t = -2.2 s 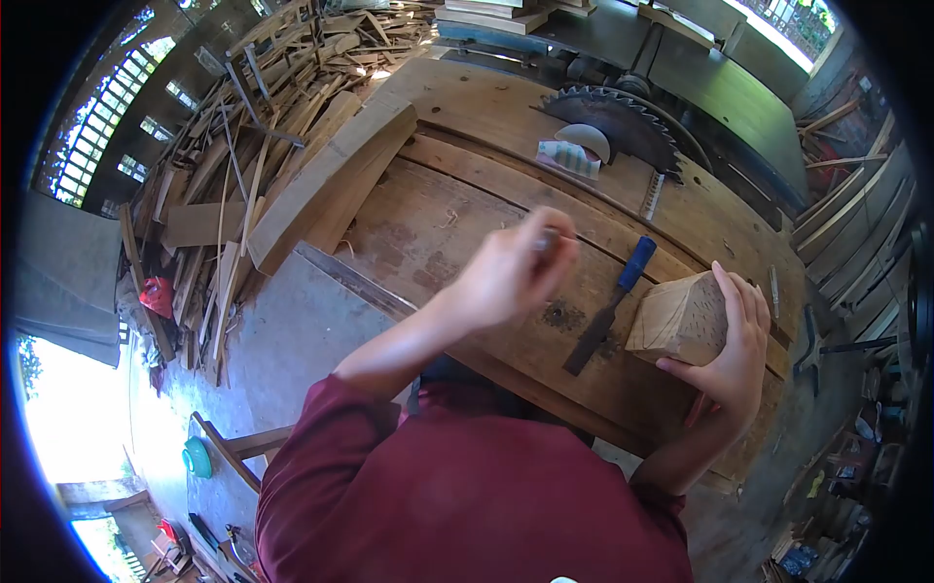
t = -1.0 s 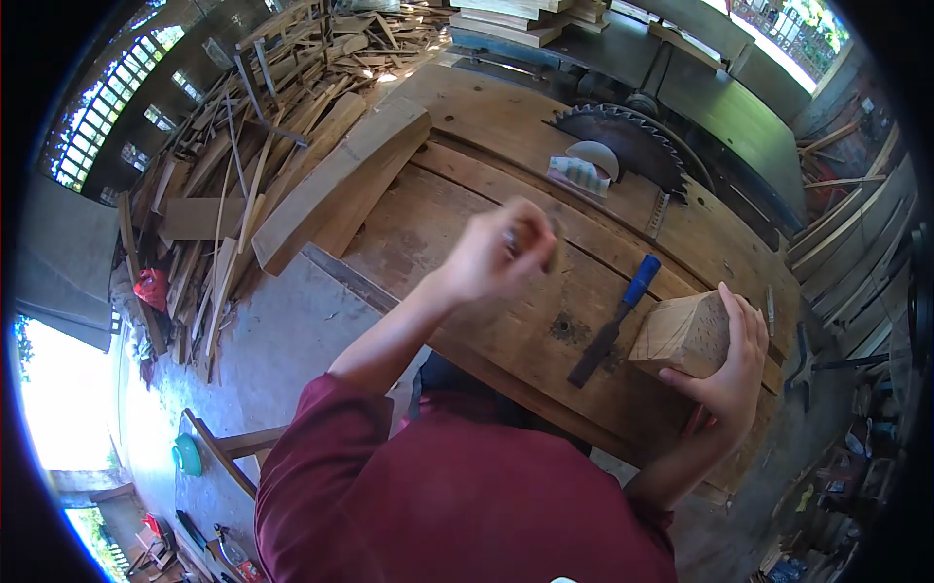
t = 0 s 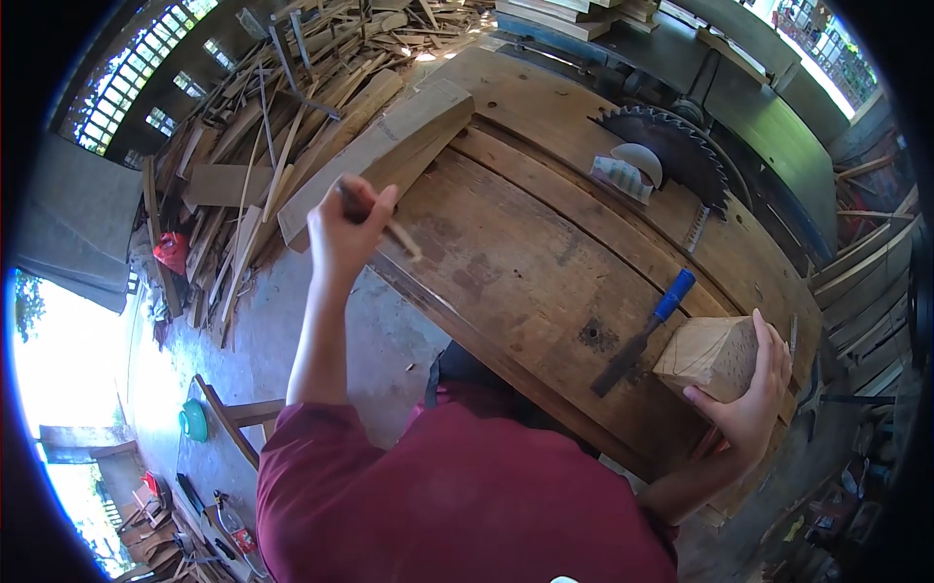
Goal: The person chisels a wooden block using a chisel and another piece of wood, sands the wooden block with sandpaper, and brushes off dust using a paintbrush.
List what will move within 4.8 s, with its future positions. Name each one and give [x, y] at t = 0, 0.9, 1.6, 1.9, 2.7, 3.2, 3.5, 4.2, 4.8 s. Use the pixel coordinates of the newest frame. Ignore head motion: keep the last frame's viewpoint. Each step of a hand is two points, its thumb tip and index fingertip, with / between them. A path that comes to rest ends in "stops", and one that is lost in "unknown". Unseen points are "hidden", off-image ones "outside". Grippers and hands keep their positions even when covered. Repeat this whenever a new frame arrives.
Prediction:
wooden block with pencil marks: [708, 357] [709, 355] [721, 359] [721, 361] [714, 362] [694, 336] [687, 341] [661, 311] [631, 265]
paintbrush with orange handle: [388, 226] [356, 247] [452, 185] [444, 188] stops
chisel with blue handle: [647, 331] [647, 331] [647, 331] [647, 331] [552, 221] [478, 186] [469, 205] stops
sandpaper with blue-and-white backing: [622, 179] [622, 179] [622, 179] [622, 179] [622, 179] [622, 179] [622, 179] [593, 209] [575, 234]
left hand: [390, 192]/[373, 205] [356, 216]/[349, 232] [465, 235]/[466, 212] [573, 299]/[590, 265] [542, 263]/[553, 233] [495, 236]/[503, 209] [617, 231]/[622, 207] [586, 217]/[587, 212] [585, 229]/[590, 214]
right hand: [694, 395]/[760, 312] [697, 395]/[761, 311] [698, 386]/[765, 319] [696, 384]/[766, 320] [686, 377]/[768, 319] [690, 332]/[732, 281] [701, 275]/[700, 289] [671, 223]/[682, 250] [642, 176]/[649, 208]

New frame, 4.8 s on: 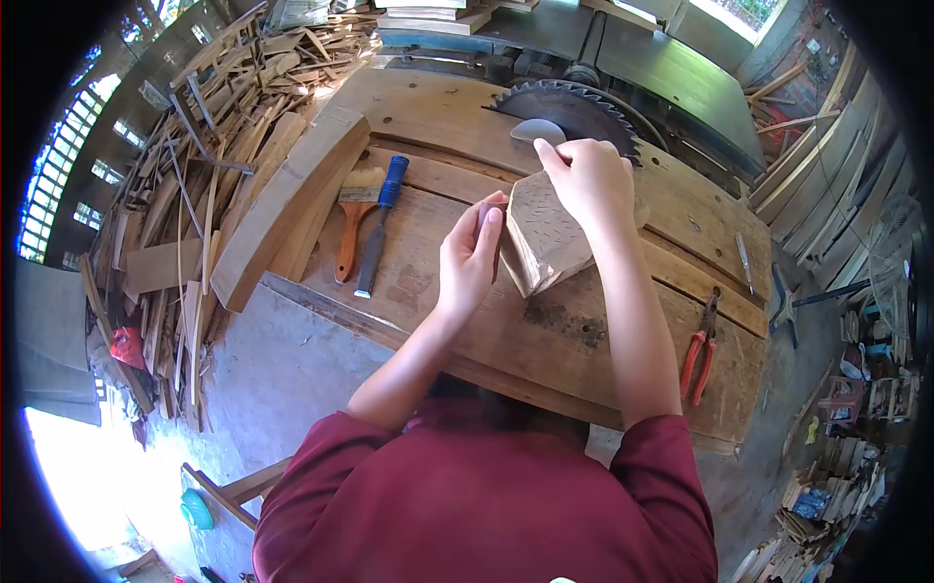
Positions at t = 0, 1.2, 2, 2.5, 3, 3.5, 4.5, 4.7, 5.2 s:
sandpaper with blue-and-white backing: [489, 220] [488, 204] [485, 191] [486, 209] [487, 220] [493, 224] [488, 185] [483, 204] [491, 202]
left hand: [496, 212]/[499, 196] [494, 220]/[514, 206] [485, 220]/[516, 200] [485, 234]/[514, 219] [488, 240]/[515, 228] [486, 243]/[515, 231] [491, 214]/[517, 202] [488, 235]/[515, 224] [491, 220]/[514, 216]

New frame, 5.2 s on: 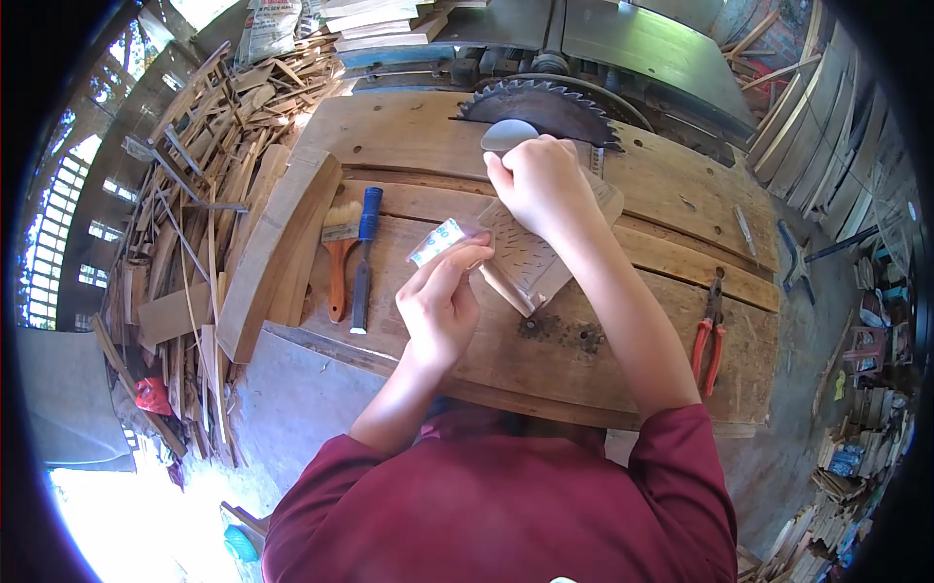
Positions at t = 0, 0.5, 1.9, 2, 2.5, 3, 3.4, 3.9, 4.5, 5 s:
sandpaper with blue-and-white backing: [447, 243] [462, 242] [427, 249] [438, 257] [422, 281] stops
left hand: [460, 251]/[482, 244] [460, 252]/[471, 239] [446, 268]/[452, 245] [446, 267]/[446, 244] unknown
right hand: [487, 159]/[517, 184] [486, 159]/[516, 184] [497, 150]/[521, 178] [497, 150]/[522, 177] [492, 144]/[511, 171] [314, 317]/[317, 249] [530, 560]/[277, 526] outside outside outside

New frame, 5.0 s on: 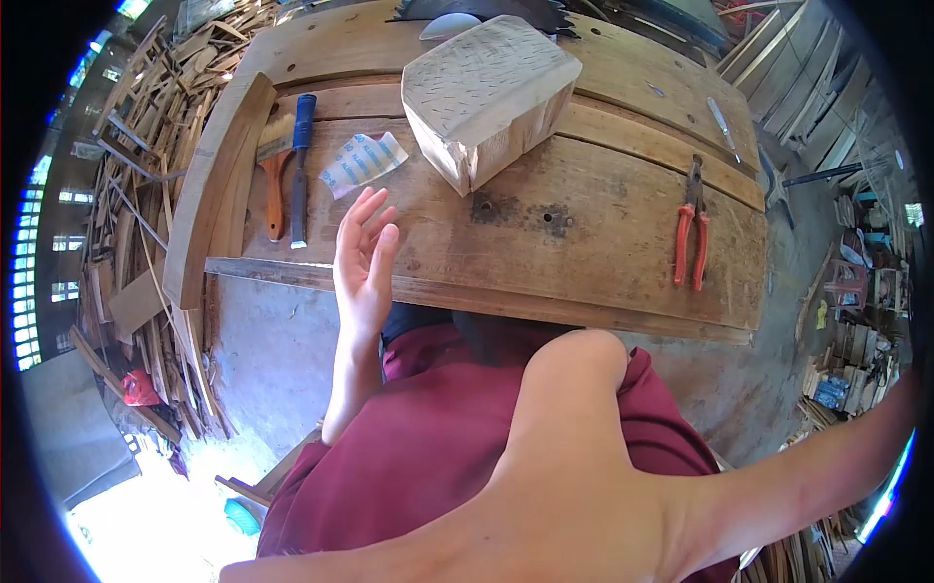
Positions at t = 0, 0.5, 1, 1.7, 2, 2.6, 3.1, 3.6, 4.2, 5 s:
wooden block with pencil marks: [487, 101] [487, 101] [487, 101] [464, 111] [464, 114] [538, 146] [475, 128] [458, 111] [470, 115] [438, 140]
sandpaper with blue-and-white backing: [363, 163] [363, 163] [363, 163] [363, 163] [363, 163] [363, 163] [363, 163] [363, 163] [363, 163] [277, 173]
left hand: [390, 228]/[378, 192] [388, 226]/[376, 192] [375, 223]/[363, 190] [191, 553]/outside [262, 524]/[276, 486] [487, 200]/[447, 141] [448, 172]/[389, 119] [426, 137]/[371, 100] [362, 144]/[332, 125] [290, 169]/[280, 162]
right hand: outside outside [423, 207]/[458, 94] [415, 136]/[453, 23] [434, 140]/[450, 51] [515, 213]/[593, 127] [558, 119]/[544, 84] [523, 102]/[516, 74] [514, 130]/[551, 114] [479, 221]/[497, 147]

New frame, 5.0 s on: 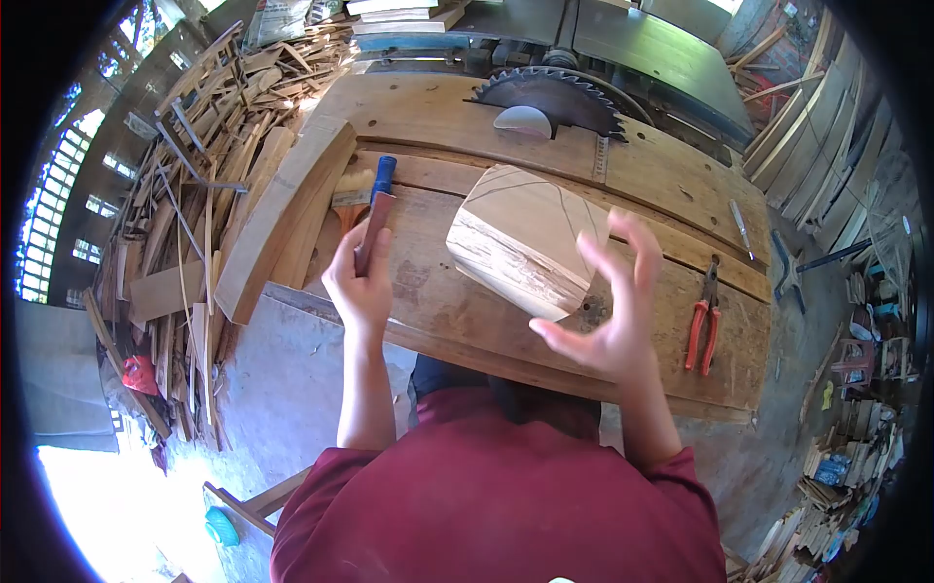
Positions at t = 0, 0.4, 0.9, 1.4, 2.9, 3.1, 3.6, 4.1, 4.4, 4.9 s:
wooden block with pencil marks: [527, 240] [519, 211] [510, 164] [510, 156] [506, 153] [510, 154] [514, 162] [516, 164] [520, 163] [511, 155]
sandpaper with blue-and-white backing: [375, 230] [445, 209] [511, 196] [509, 198] [513, 199] [515, 198] [493, 179] [470, 164] [487, 163] [505, 186]
left hand: [383, 229]/[373, 218] [436, 231]/[454, 194] [482, 217]/[519, 180] [476, 216]/[516, 182] [488, 213]/[512, 191] [491, 211]/[514, 190] [483, 196]/[499, 181] [450, 162]/[475, 147] [469, 164]/[493, 152] [485, 189]/[517, 177]
right hand: [546, 308]/[573, 256] [525, 262]/[551, 193] [504, 211]/[540, 157] stops

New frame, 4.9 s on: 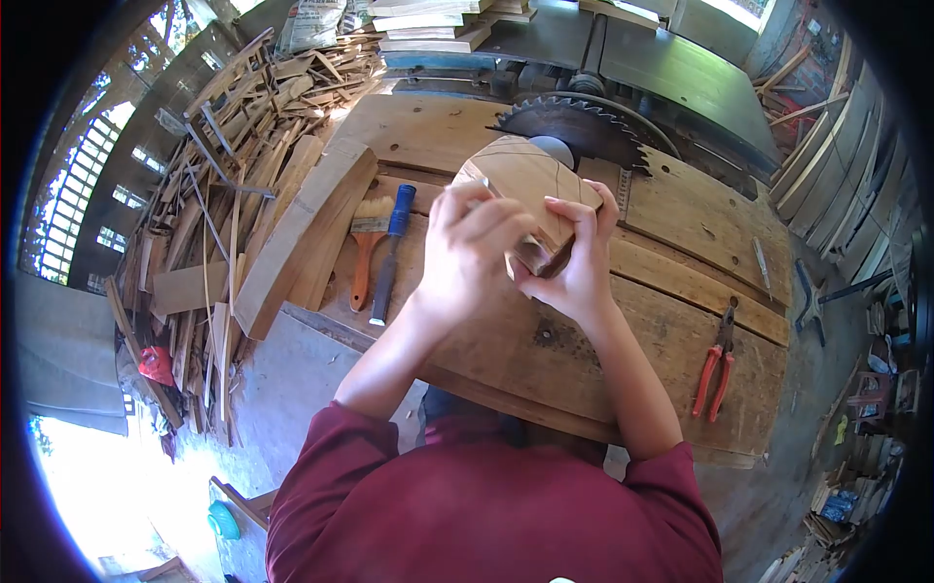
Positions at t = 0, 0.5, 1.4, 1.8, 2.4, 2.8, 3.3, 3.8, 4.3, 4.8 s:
sandpaper with blue-and-white backing: [514, 238] [465, 186] [498, 211] [466, 185] [394, 181] [398, 231] [500, 249] [512, 267] [454, 205] [512, 258]
left hand: [497, 234]/[529, 225] [463, 198]/[487, 186] [501, 243]/[526, 230] [463, 205]/[488, 188] [394, 187]/[391, 177] [406, 230]/[399, 217] [496, 276]/[528, 245] [502, 289]/[539, 255] [443, 232]/[462, 198] [510, 290]/[529, 260]

